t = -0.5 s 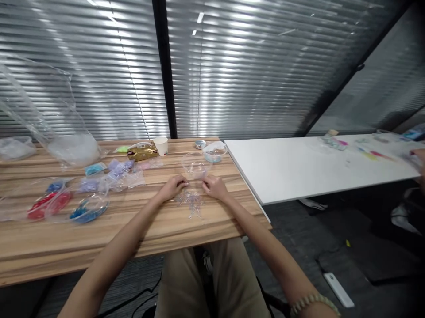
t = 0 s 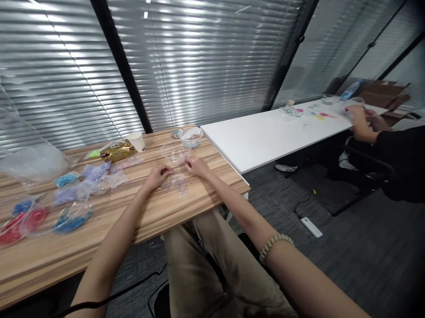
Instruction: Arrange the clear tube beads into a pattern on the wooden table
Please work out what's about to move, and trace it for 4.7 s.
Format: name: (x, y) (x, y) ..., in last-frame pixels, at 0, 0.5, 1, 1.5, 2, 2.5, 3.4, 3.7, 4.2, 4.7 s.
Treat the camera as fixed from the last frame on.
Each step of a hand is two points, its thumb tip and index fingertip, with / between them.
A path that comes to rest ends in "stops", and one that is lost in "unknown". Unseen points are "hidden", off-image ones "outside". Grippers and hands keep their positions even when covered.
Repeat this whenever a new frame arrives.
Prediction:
left hand: (174, 172)/(172, 172) (173, 171)/(172, 172) (173, 173)/(172, 174) (170, 175)/(171, 176) (171, 176)/(172, 177) (170, 174)/(171, 176) (169, 187)/(175, 186) (171, 192)/(175, 193) (161, 182)/(165, 181) (174, 202)/(179, 181)
right hand: (186, 164)/(187, 165) (187, 164)/(187, 165) (184, 168)/(183, 170) (182, 172)/(181, 175) (182, 173)/(181, 175) (182, 173)/(181, 175) (179, 188)/(170, 182) (182, 185)/(174, 182) (183, 181)/(176, 180) (183, 178)/(176, 177)

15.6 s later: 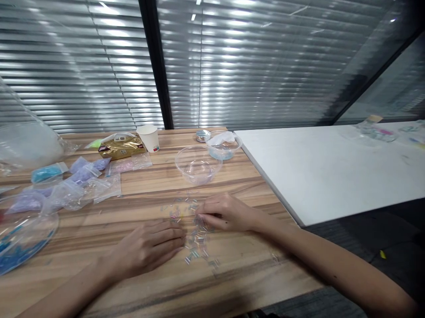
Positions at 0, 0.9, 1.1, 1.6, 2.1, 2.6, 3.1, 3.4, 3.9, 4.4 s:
left hand: (180, 247)/(189, 243) (180, 244)/(191, 240) (179, 244)/(192, 240) (180, 243)/(192, 239) (180, 242)/(193, 238) (179, 243)/(192, 240) (179, 242)/(193, 238) (178, 242)/(193, 236) stops

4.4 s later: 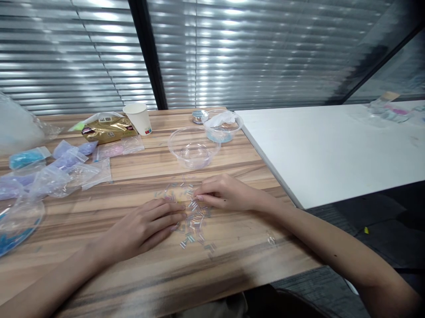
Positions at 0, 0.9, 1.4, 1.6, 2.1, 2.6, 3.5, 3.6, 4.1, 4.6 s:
left hand: (172, 227)/(188, 219) (173, 226)/(190, 218) (171, 227)/(189, 218) (171, 227)/(187, 218) (171, 229)/(186, 221) (173, 238)/(190, 232) (168, 237)/(182, 235) (168, 237)/(182, 235) (166, 235)/(182, 235) (147, 195)/(161, 190)
right hand: (199, 199)/(198, 205) (200, 198)/(202, 206) (200, 197)/(200, 205) (200, 196)/(199, 202) (204, 190)/(201, 195) (232, 170)/(223, 175) (198, 194)/(198, 199) (198, 196)/(197, 199) (205, 187)/(206, 192) (209, 182)/(207, 187)

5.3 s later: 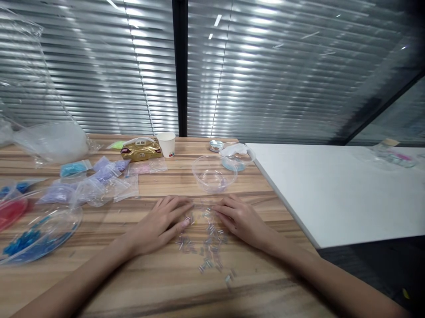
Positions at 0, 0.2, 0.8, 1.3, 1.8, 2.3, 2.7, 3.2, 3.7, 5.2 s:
left hand: (188, 222)/(197, 207) (186, 217)/(192, 197) (178, 213)/(190, 193) (174, 213)/(190, 199) (175, 211)/(190, 198) (175, 205)/(188, 193) (174, 204)/(187, 191) (187, 222)/(196, 201) (186, 230)/(198, 206) outside/(164, 285)
right hand: (218, 213)/(212, 215) (219, 212)/(212, 214) (213, 217)/(210, 219) (192, 205)/(185, 210) (193, 208)/(186, 210) (188, 209)/(182, 209) (207, 208)/(201, 213) (225, 203)/(220, 207) (224, 206)/(219, 210) (227, 205)/(215, 199)

